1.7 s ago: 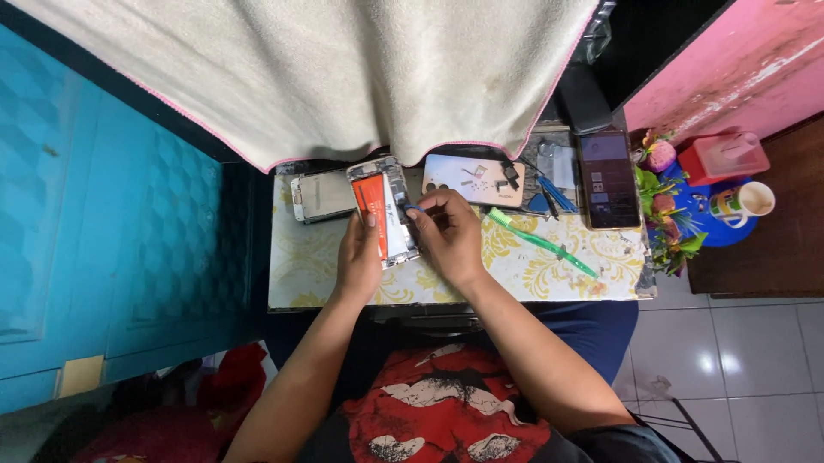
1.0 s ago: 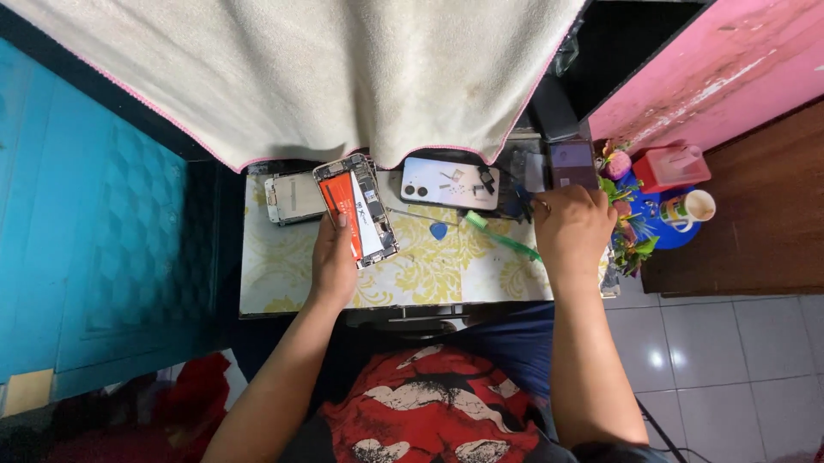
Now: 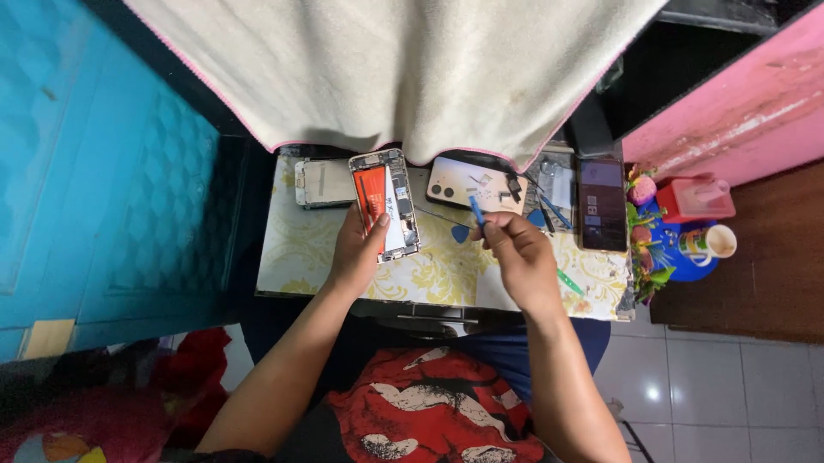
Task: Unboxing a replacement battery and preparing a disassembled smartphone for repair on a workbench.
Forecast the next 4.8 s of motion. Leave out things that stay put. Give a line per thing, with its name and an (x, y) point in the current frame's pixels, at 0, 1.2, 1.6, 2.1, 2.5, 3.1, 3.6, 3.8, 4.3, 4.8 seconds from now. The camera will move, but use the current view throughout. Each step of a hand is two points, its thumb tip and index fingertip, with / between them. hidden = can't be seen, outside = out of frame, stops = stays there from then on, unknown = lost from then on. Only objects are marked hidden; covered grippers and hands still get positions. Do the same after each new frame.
open smartphone chassis: (385, 206) (400, 213) (402, 210) (406, 210) (408, 211) (407, 212) (408, 215) stops
orange and white battery: (379, 210) (394, 216) (394, 213) (399, 212) (400, 214) (400, 215) stops
blue plastic pry stick: (479, 216) (432, 221) (431, 225) (433, 225) (434, 225) (433, 222) (434, 219) stops
left hand: (385, 217)/(376, 195) (387, 203)/(398, 189) (381, 203)/(397, 195) (380, 207)/(398, 204) (383, 209)/(397, 205) (382, 209)/(398, 203) (384, 211)/(398, 202) (381, 211)/(398, 204) (387, 215)/(403, 209) (384, 214)/(401, 210)
right hand: (489, 228)/(477, 224) (438, 217)/(435, 216) (436, 223)/(432, 221) (438, 221)/(435, 220) (439, 223)/(436, 222) (440, 218)/(435, 218) stops

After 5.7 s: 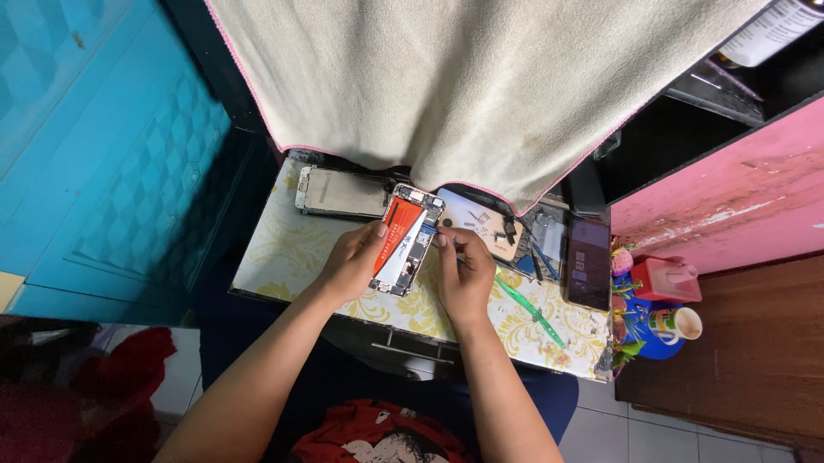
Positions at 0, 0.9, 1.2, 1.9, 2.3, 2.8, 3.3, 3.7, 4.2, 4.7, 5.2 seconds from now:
open smartphone chassis: (407, 240) (399, 251) (396, 252) (397, 254) (396, 250) (395, 248) (386, 251) (385, 245) (384, 242) stops
orange and white battery: (399, 242) (391, 252) (388, 252) (389, 256) (390, 251) (388, 250) (380, 251) (379, 246) (377, 244) stops
blue plastic pry stick: (440, 237) (436, 243) (432, 240) (434, 241) (435, 242) (433, 239) (428, 244) (429, 243) (424, 244) stops
left hand: (380, 235)/(395, 233) (378, 228)/(391, 231) (373, 226)/(387, 230) (376, 227)/(390, 240) (375, 222)/(389, 231) (379, 218)/(391, 226) (367, 222)/(371, 220) (368, 218)/(371, 212) (367, 211)/(374, 207) (364, 214)/(379, 219) (370, 211)/(383, 208)
right hand: (444, 236)/(442, 235) (439, 239)/(436, 241) (436, 237)/(434, 241) (437, 238)/(435, 242) (434, 239)/(434, 244) (431, 237)/(430, 239) (426, 241)/(425, 244) (428, 240)/(427, 242) (423, 242)/(423, 244) stops

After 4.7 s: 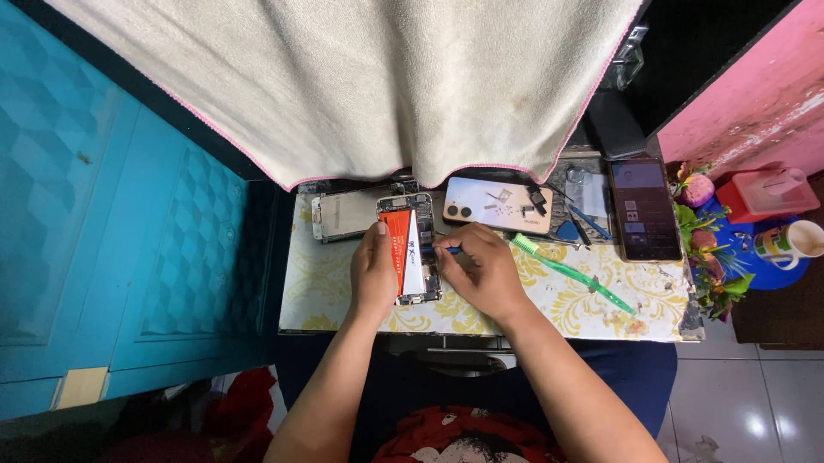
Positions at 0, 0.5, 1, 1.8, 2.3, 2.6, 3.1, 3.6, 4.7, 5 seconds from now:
open smartphone chassis: (408, 248) (404, 246) (402, 244) (387, 236) (383, 237) (385, 237) (381, 236) stops
orange and white battery: (402, 252) (398, 250) (395, 248) (381, 241) (376, 241) (380, 242) (375, 239) stops
blue plastic pry stick: (443, 250) (440, 250) (438, 250) (437, 258) (434, 258) (437, 260) (433, 263) stops
left hand: (378, 229)/(398, 227) (379, 226)/(395, 217) (370, 225)/(382, 213) (354, 226)/(365, 215) (349, 227)/(363, 217) (351, 228)/(359, 216) (343, 228)/(357, 217) stops
right hand: (438, 248)/(438, 247) (437, 248)/(437, 249) (435, 247)/(432, 250) (434, 256)/(429, 256) (429, 257)/(425, 259) (430, 260)/(430, 260) (427, 261)/(424, 261) stops

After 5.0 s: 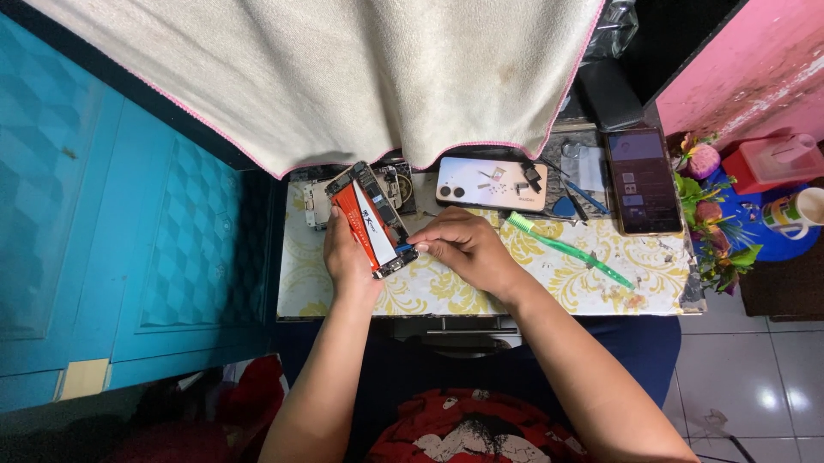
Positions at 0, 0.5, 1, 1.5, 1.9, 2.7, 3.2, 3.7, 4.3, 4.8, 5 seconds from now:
open smartphone chassis: (371, 220) (375, 218) (363, 204) (391, 240) (404, 227) (408, 230) (409, 229) (409, 230) (408, 229) (387, 225) (385, 224)
orange and white battery: (364, 225) (370, 225) (363, 213) (391, 245) (400, 235) (404, 238) (405, 237) (406, 238) (407, 237) (425, 197) (416, 203)
left hand: (335, 210)/(352, 205) (336, 209)/(351, 203) (339, 211)/(342, 199) (385, 239)/(356, 194) (353, 278)/(373, 186) (385, 227)/(390, 200) (386, 228)/(389, 199) (387, 228)/(391, 199) (386, 225)/(387, 195) (356, 216)/(358, 192) (353, 210)/(351, 190)
right hand: (418, 242)/(411, 241) (420, 240)/(419, 238) (432, 231)/(429, 218) (410, 253)/(416, 220) (412, 255)/(422, 213) (412, 266)/(432, 225) (415, 265)/(432, 226) (416, 266)/(433, 226) (416, 265)/(436, 225) (422, 252)/(450, 230) (423, 256)/(445, 233)

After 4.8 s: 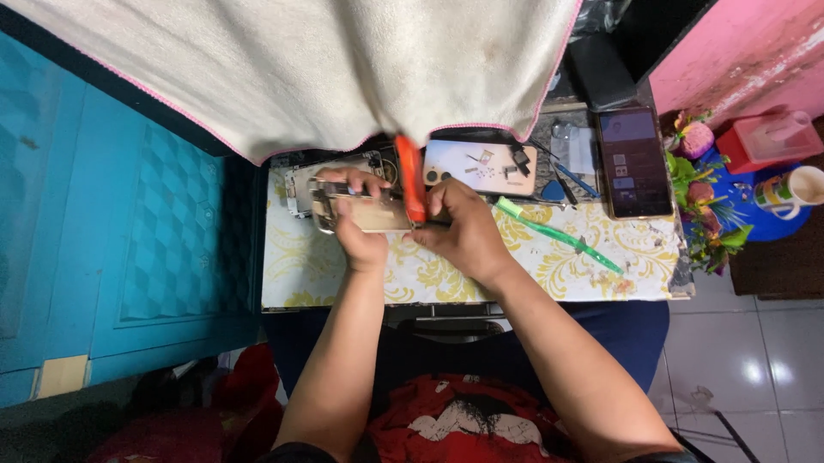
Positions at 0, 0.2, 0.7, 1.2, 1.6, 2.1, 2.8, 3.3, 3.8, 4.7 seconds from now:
open smartphone chassis: (372, 210) (370, 209) (365, 210) (357, 217) (354, 228) (366, 240) (359, 235) (356, 230) (353, 229) (347, 229)
orange and white battery: (411, 180) (402, 186) (404, 189) (406, 191) (406, 190) (412, 198) (425, 219) (417, 204) (416, 206) (420, 181)
left hand: (339, 202)/(341, 176) (337, 195)/(334, 175) (334, 200)/(336, 174) (318, 207)/(329, 173) (307, 221)/(322, 179) (331, 220)/(335, 215) (362, 235)/(310, 196) (348, 231)/(317, 198) (356, 239)/(319, 201) (313, 217)/(318, 199)
right hand: (409, 238)/(438, 214) (410, 241)/(432, 217) (418, 222)/(417, 203) (428, 210)/(420, 201) (440, 202)/(445, 196) (446, 207)/(460, 203) (464, 211)/(456, 205) (454, 206)/(458, 210) (453, 206)/(459, 214) (436, 210)/(462, 200)

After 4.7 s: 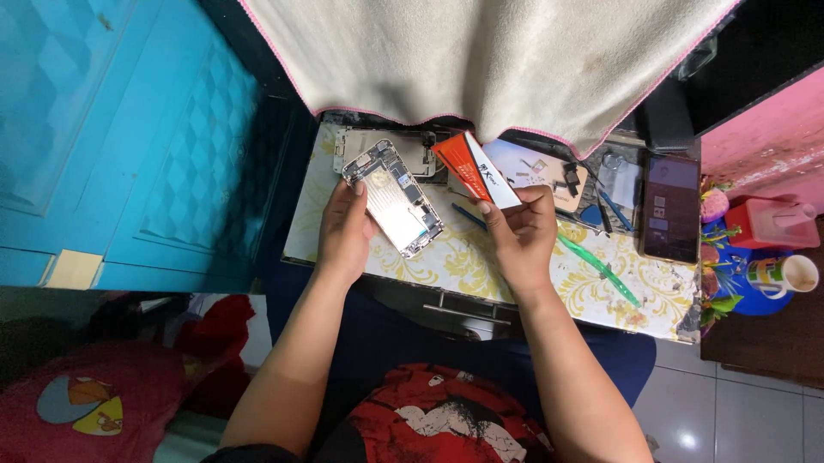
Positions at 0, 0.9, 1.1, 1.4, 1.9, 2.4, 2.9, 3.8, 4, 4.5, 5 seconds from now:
open smartphone chassis: (393, 199) (392, 203) (392, 201) (392, 202) (389, 206) (390, 212) (389, 214) (398, 208) (398, 208) (406, 224) (418, 218)
orange and white battery: (476, 171) (470, 180) (469, 181) (469, 177) (453, 193) (462, 191) (465, 189) (521, 203) (520, 206) (512, 209) (504, 205)
left hand: (366, 178)/(371, 163) (368, 184)/(373, 173) (366, 182)/(371, 170) (367, 180)/(370, 172) (350, 186)/(345, 165) (363, 188)/(349, 156) (366, 188)/(351, 156) (349, 182)/(353, 162) (354, 187)/(352, 169) (386, 248)/(358, 192) (395, 240)/(369, 200)
right hand: (484, 203)/(513, 199) (484, 203)/(508, 200) (484, 202)/(508, 199) (479, 205)/(504, 200) (478, 206)/(493, 207) (490, 201)/(503, 211) (500, 203)/(507, 202) (535, 204)/(554, 199) (540, 206)/(551, 200) (531, 207)/(542, 200) (536, 210)/(538, 204)

